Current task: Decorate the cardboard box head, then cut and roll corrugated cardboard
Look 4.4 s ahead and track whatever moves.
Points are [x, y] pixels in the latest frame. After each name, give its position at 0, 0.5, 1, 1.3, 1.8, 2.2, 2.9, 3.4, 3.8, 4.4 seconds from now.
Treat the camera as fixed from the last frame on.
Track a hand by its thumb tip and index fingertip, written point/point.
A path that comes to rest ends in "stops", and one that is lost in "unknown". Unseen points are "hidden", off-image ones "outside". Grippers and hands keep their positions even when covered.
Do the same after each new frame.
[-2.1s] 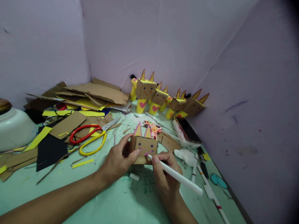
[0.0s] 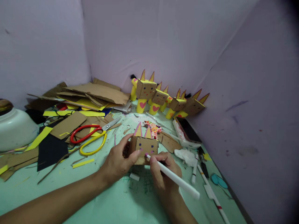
white marker with pink band: [173, 176] [180, 177] [174, 175] [178, 177] [202, 171] [175, 162] [170, 169] [169, 168] stops
left hand: [139, 150]/[133, 134] [140, 149]/[134, 134] [140, 149]/[134, 134] [140, 148]/[134, 134] [137, 142]/[133, 132] [140, 150]/[133, 133] [138, 151]/[135, 135] stops
right hand: [151, 158]/[151, 163] [158, 156]/[158, 164] [153, 156]/[153, 163] [155, 157]/[155, 163] [185, 148]/[180, 153] [157, 149]/[154, 151] [149, 154]/[148, 158] [149, 153]/[148, 157] [148, 153]/[147, 155] [147, 154]/[146, 158]

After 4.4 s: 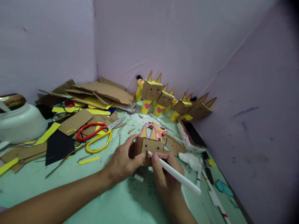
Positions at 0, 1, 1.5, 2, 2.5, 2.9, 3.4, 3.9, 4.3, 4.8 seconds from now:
white marker with pink band: [174, 172] [177, 170] [175, 170] [175, 170] [177, 169] [175, 169] [213, 182] [189, 169] [187, 172] [186, 170]
right hand: [154, 155]/[152, 159] [157, 152]/[155, 158] [155, 153]/[153, 157] [154, 154]/[153, 160] [157, 152]/[155, 158] [155, 152]/[153, 157] [185, 155]/[183, 162] [170, 154]/[168, 162] [167, 155]/[165, 161] [165, 154]/[164, 161]

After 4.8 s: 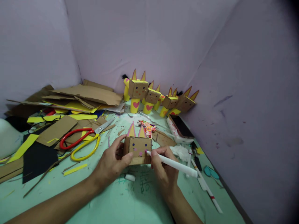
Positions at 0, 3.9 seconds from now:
small cardboard box head with pink-edged ears: [138, 149] [159, 113]
white marker with pink band: [172, 163] [237, 137]
left hand: [133, 151]/[127, 135] [150, 116]/[147, 115]
right hand: [152, 151]/[152, 158] [217, 132]/[223, 122]

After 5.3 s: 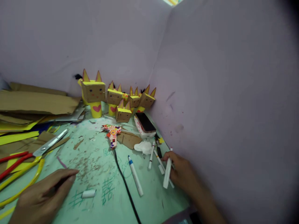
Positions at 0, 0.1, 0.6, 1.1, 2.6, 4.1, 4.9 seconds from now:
white marker with pink band: [168, 169] [175, 172] [153, 196] [138, 200] [141, 177] [144, 192] [174, 178]
white marker with blue band: [135, 177] [135, 177] [135, 177] [135, 177] [133, 167] [120, 189] [124, 169]
white marker cap: [89, 194] [89, 194] [93, 189] [102, 203] [101, 186] [104, 186] [112, 155]
left hand: [74, 177]/[75, 172] [77, 177]/[79, 174] [91, 190]/[96, 191] [101, 204]/[108, 207] [105, 186]/[104, 183] [108, 182]/[108, 184] [118, 150]/[116, 156]
right hand: [168, 164]/[165, 162] [166, 163]/[168, 164] [153, 182]/[134, 189] [127, 190]/[127, 201] [135, 179]/[135, 167] [126, 189]/[130, 191] [169, 168]/[165, 164]

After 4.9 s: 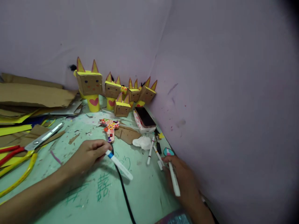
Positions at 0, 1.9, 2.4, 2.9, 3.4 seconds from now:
white marker with pink band: [173, 176] [144, 151] [137, 156] [136, 155] [127, 154]
white marker cap: [107, 152] [113, 146] stops
white marker cap: [160, 165] [117, 155] [110, 150] [116, 154] [112, 160]
left hand: [113, 146]/[112, 152] [116, 156]/[118, 154] [107, 147]/[105, 148] [111, 151]/[111, 155] [112, 160]/[109, 164]
right hand: [168, 165]/[164, 162] [137, 143]/[132, 155] [124, 152]/[122, 159] [123, 150]/[124, 160] [122, 149]/[125, 158]

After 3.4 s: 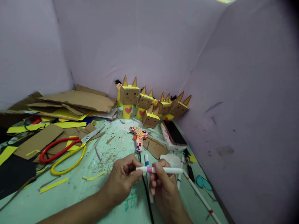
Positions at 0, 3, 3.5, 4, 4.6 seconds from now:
large corrugated cardboard sheet: [79, 100] [31, 49] [86, 159] [91, 174] [89, 183]
right hand: [158, 163]/[156, 172] [88, 86]/[76, 73] [128, 185]/[113, 172] [140, 180]/[130, 174] [151, 169]/[156, 158]

